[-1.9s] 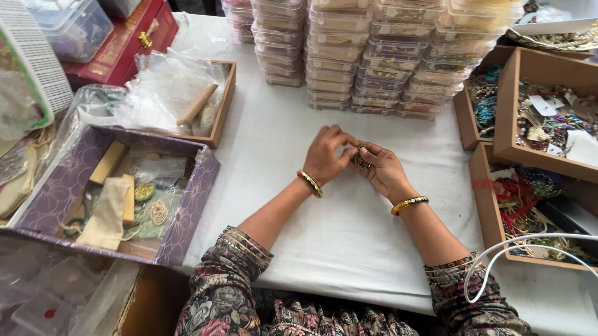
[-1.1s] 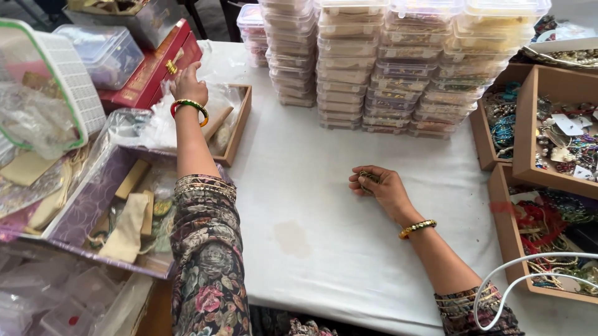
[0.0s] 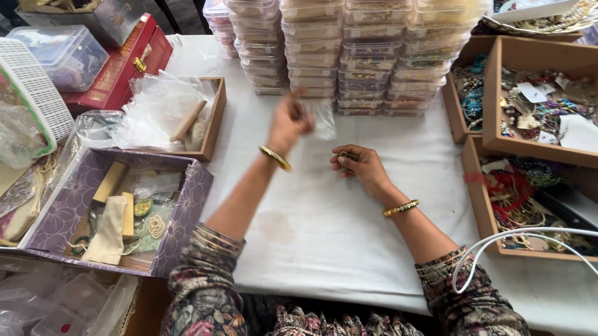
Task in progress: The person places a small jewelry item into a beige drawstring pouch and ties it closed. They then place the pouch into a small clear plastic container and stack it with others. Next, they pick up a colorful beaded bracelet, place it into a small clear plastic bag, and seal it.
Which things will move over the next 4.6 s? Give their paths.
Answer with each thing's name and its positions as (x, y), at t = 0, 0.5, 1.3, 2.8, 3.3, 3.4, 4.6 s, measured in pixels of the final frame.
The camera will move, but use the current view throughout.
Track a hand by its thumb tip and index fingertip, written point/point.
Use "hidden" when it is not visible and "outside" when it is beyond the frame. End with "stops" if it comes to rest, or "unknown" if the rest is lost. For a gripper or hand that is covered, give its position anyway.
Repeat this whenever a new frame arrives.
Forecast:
small metallic looped jewelry item: (348, 159) (355, 154) (366, 147) (361, 152) (361, 151) (360, 152) (345, 166)
small clear plastic bag: (320, 119) (346, 164) (343, 171) (345, 172) (347, 172) (346, 171) (341, 167)
left hand: (314, 117)/(307, 90) (340, 156)/(340, 150) (345, 185)/(342, 169) (338, 180)/(336, 178) (337, 174)/(338, 174) (340, 174)/(337, 173) (338, 168)/(339, 163)
right hand: (341, 156)/(334, 153) (349, 151)/(349, 153) (366, 154)/(364, 132) (359, 155)/(353, 143) (358, 155)/(353, 143) (354, 156)/(351, 148) (347, 161)/(342, 157)

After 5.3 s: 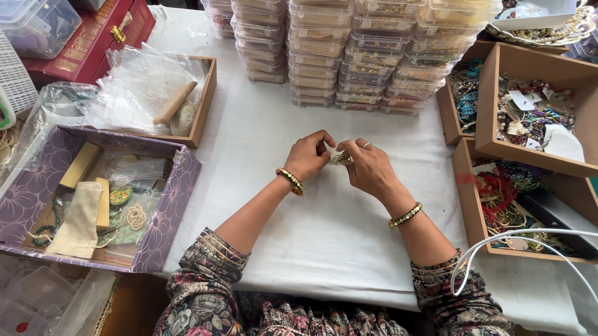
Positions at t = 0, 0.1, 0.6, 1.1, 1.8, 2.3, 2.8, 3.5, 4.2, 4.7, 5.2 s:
small metallic looped jewelry item: (344, 160) (345, 159) (341, 163) (337, 157) (343, 152) (343, 157) (345, 149) (344, 151) (333, 151) (331, 152) (337, 155)
small clear plastic bag: (338, 158) (337, 154) (339, 159) (334, 155) (339, 151) (339, 156) (340, 149) (335, 155) (330, 151) (327, 152) (332, 154)
left hand: (326, 155)/(330, 147) (324, 152)/(327, 147) (333, 159)/(343, 147) (329, 149)/(337, 136) (335, 144)/(334, 145) (339, 147)/(340, 149) (334, 140)/(336, 138) (338, 142)/(342, 142) (331, 134)/(336, 136) stops
right hand: (347, 161)/(342, 148) (348, 158)/(347, 150) (344, 156)/(339, 152) (345, 165)/(336, 148) (343, 156)/(345, 149) (349, 166)/(343, 160) (348, 148)/(356, 139) (345, 145)/(354, 147) (347, 149)/(348, 126) (335, 159)/(334, 131) (336, 158)/(339, 128)

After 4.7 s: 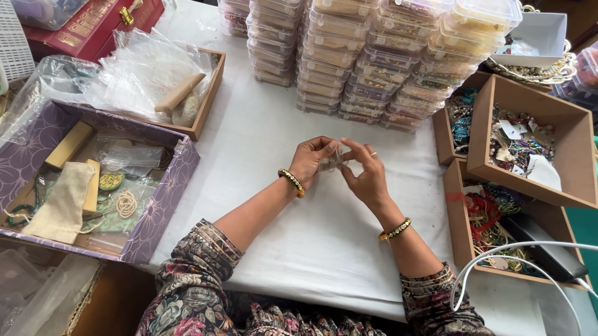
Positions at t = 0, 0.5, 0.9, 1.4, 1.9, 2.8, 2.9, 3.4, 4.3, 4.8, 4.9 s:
small metallic looped jewelry item: (335, 160) (341, 163) (344, 167) (348, 175) (351, 167) (344, 158) (346, 161) (346, 162) (343, 165) (345, 172) (346, 172)
small clear plastic bag: (331, 159) (336, 161) (344, 166) (348, 172) (351, 165) (345, 154) (347, 155) (345, 159) (343, 163) (345, 171) (346, 170)
left hand: (334, 142)/(337, 146) (337, 145)/(338, 147) (342, 157)/(345, 152) (343, 169)/(341, 161) (349, 164)/(348, 144) (342, 152)/(338, 150) (345, 151)/(341, 154) (338, 151)/(345, 146) (337, 139)/(335, 129) outside outside
right hand: (339, 167)/(342, 139) (340, 166)/(347, 137) (349, 164)/(352, 137) (357, 154)/(372, 132) (361, 152)/(363, 149) (353, 152)/(356, 149) (354, 152)/(358, 150) (356, 156)/(356, 152) (345, 158)/(343, 154) (346, 163)/(344, 158) (347, 163)/(345, 158)

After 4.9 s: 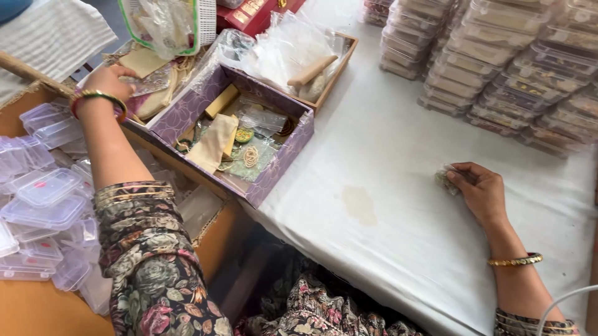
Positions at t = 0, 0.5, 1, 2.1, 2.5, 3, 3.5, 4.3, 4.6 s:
small metallic looped jewelry item: (447, 182) (446, 183) (439, 182) (495, 163) (487, 162) (479, 159) hidden hidden hidden
small clear plastic bag: (447, 180) (447, 181) (439, 180) (497, 158) (488, 158) (480, 157) (520, 156) (477, 177) hidden
beige drawstring pouch: (143, 62) (156, 62) (164, 32) (433, 176) (438, 166) (455, 167) (464, 155) (462, 149) (475, 151)
left hand: (135, 88)/(135, 74) (148, 81)/(155, 73) outside (430, 192)/(439, 191) (423, 188)/(433, 187) (436, 160)/(438, 159) (451, 174)/(450, 170) (467, 176)/(467, 172) (475, 189)/(476, 188)
right hand: (450, 173)/(449, 167) (448, 176)/(449, 170) (441, 175)/(440, 169) (501, 154)/(504, 150) (493, 156)/(494, 151) (479, 161)/(484, 149) (517, 155)/(518, 148) (478, 176)/(487, 163) (467, 180)/(486, 154)

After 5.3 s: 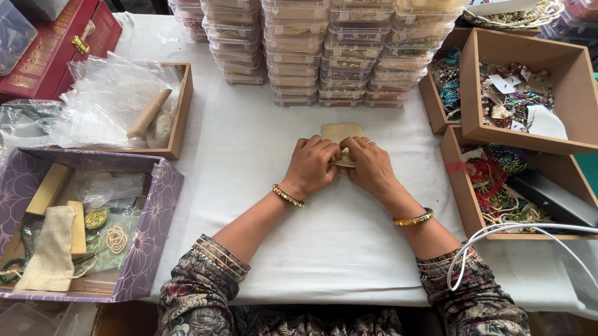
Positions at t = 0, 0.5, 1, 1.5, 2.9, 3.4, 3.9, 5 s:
beige drawstring pouch: (343, 143) (338, 140) (334, 142) (335, 150) (336, 150) (342, 149) (349, 163) (342, 153)
left hand: (332, 166)/(333, 161) (333, 167)/(333, 159) (337, 171)/(333, 166) (330, 183)/(335, 163) (330, 143)/(335, 118) (334, 154)/(332, 153) (347, 176)/(346, 158) (338, 155)/(343, 139)
right hand: (341, 165)/(343, 148) (344, 165)/(345, 151) (343, 164)/(346, 151) (379, 168)/(350, 152) (352, 140)/(355, 136) (344, 158)/(346, 134) (342, 167)/(357, 156) (350, 172)/(351, 121)

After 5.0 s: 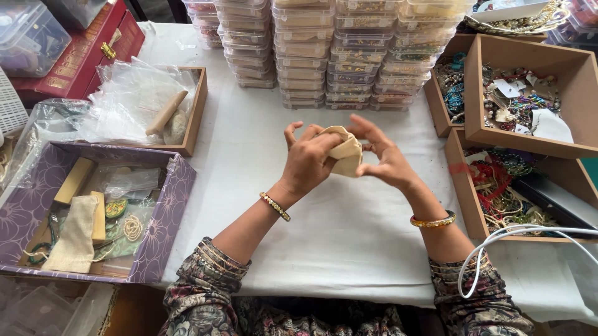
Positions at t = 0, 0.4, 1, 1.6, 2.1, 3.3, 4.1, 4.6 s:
beige drawstring pouch: (343, 152) (341, 144) (341, 135) (342, 133) (344, 135) (343, 147) (343, 156) (344, 158)
left hand: (340, 154)/(344, 139) (332, 141)/(322, 119) (338, 152)/(336, 121) (317, 130)/(324, 131) (320, 138)/(330, 136) (330, 140)/(323, 134) (331, 156)/(328, 121) (335, 158)/(329, 124)
right hand: (350, 170)/(352, 121) (351, 147)/(357, 131) (348, 152)/(353, 128) (351, 149)/(353, 131) (353, 147)/(356, 131) (346, 152)/(351, 129) (341, 173)/(339, 144) (344, 164)/(341, 149)

